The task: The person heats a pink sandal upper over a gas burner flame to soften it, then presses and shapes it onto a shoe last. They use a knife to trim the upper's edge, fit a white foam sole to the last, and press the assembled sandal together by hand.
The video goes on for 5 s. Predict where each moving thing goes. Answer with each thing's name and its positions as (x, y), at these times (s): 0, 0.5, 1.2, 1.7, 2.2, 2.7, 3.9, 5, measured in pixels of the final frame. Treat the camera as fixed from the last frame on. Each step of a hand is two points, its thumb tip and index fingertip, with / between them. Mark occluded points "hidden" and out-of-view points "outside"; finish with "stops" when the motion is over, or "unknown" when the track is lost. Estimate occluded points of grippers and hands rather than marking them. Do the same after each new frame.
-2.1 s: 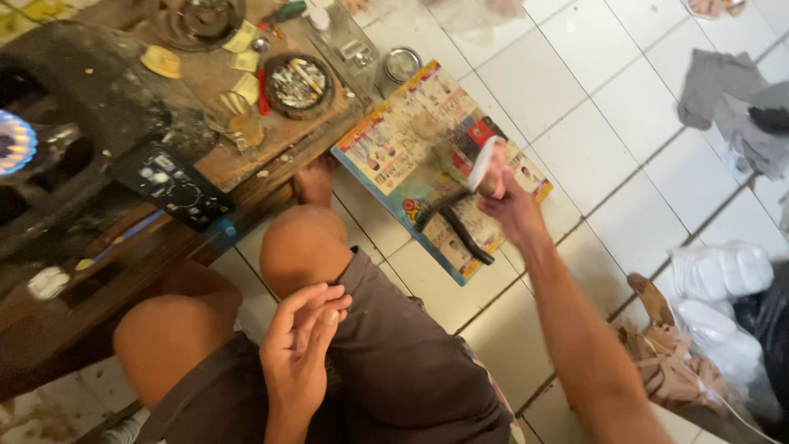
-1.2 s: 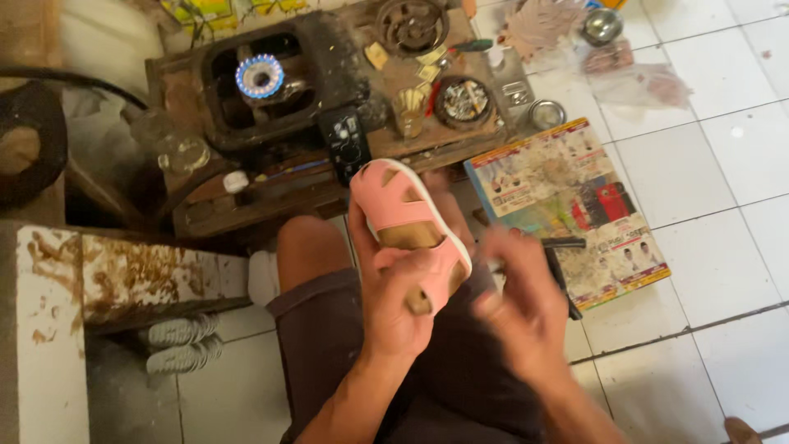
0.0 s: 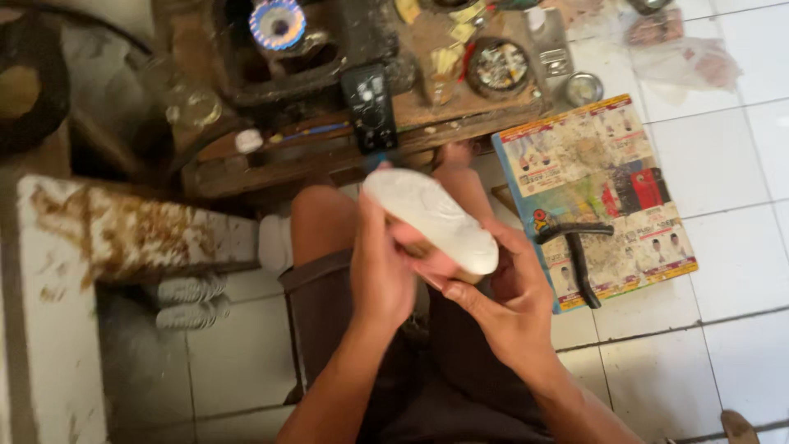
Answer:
pink sandal with white sole on a last: (429, 228) (425, 220) (496, 216) (372, 368) outside outside hidden hidden
pink sandal upper on a last: hidden hidden hidden hidden outside outside (401, 122) (423, 110)
white foam sole: hidden hidden hidden hidden hidden hidden (276, 230) outside
left hand: (369, 207)/(401, 181) (366, 184)/(430, 179) (504, 256)/(488, 203) (327, 389)/(371, 292) outside outside (298, 234)/(290, 226) outside
right hand: (446, 292)/(484, 226) (442, 287)/(469, 219) (499, 220)/(498, 181) (405, 276)/(373, 242) outside (210, 436)/(161, 388) (427, 119)/(426, 106) (461, 81)/(416, 91)

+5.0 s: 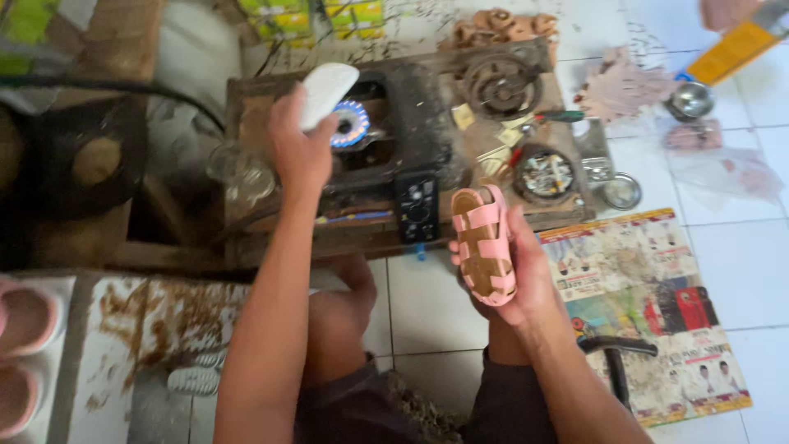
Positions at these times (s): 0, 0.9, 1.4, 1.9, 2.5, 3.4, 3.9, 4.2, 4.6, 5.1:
pink sandal upper on a last: (483, 244) (484, 244) (477, 250) (407, 169) (330, 118) (260, 67) (426, 157) (529, 279) (513, 389) (468, 419)
white foam sole: (325, 94) (317, 85) (284, 132) (310, 133) (392, 263) (394, 250) (374, 248) (381, 277) (423, 361) (426, 382)
left hand: (339, 111)/(296, 64) (340, 97)/(298, 46) (295, 126)/(274, 107) (316, 153)/(260, 111) (379, 239)/(397, 224) (378, 224)/(395, 209) (343, 224)/(363, 208) (327, 252)/(369, 221) (372, 338)/(407, 290) (406, 383)/(426, 324)
right hand: (517, 207)/(470, 206) (515, 212)/(479, 203) (502, 219)/(466, 216) (424, 139)/(414, 141) (320, 114)/(338, 98) (259, 75)/(265, 64) (435, 121)/(411, 124) (561, 241)/(507, 226) (500, 374)/(519, 312) (454, 426)/(498, 358)

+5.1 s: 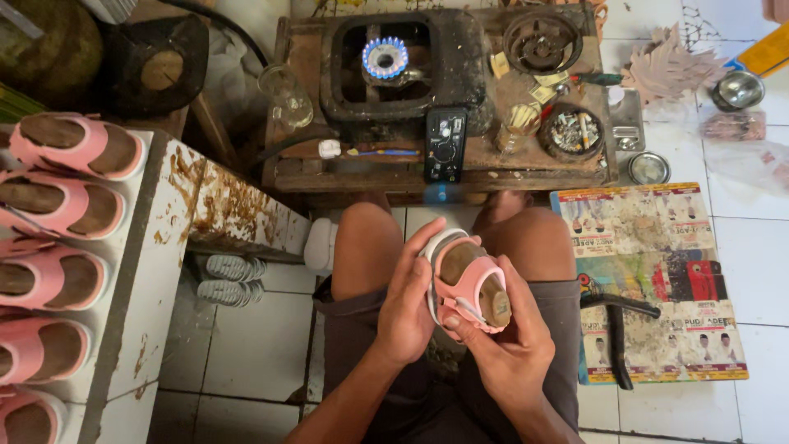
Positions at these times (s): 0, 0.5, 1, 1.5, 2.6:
pink sandal upper on a last: (472, 285) (468, 284) (462, 318) (445, 345) (450, 347)
white foam sole: (438, 265) (440, 276) (440, 288) (425, 307) (426, 313)
left hand: (421, 259)/(443, 220) (422, 255)/(445, 229) (414, 292)/(442, 258) (394, 319)/(428, 285) (394, 325)/(429, 293)
right hand: (456, 317)/(504, 262) (453, 310)/(493, 255) (436, 341)/(485, 290) (416, 367)/(477, 322) (417, 370)/(476, 313)

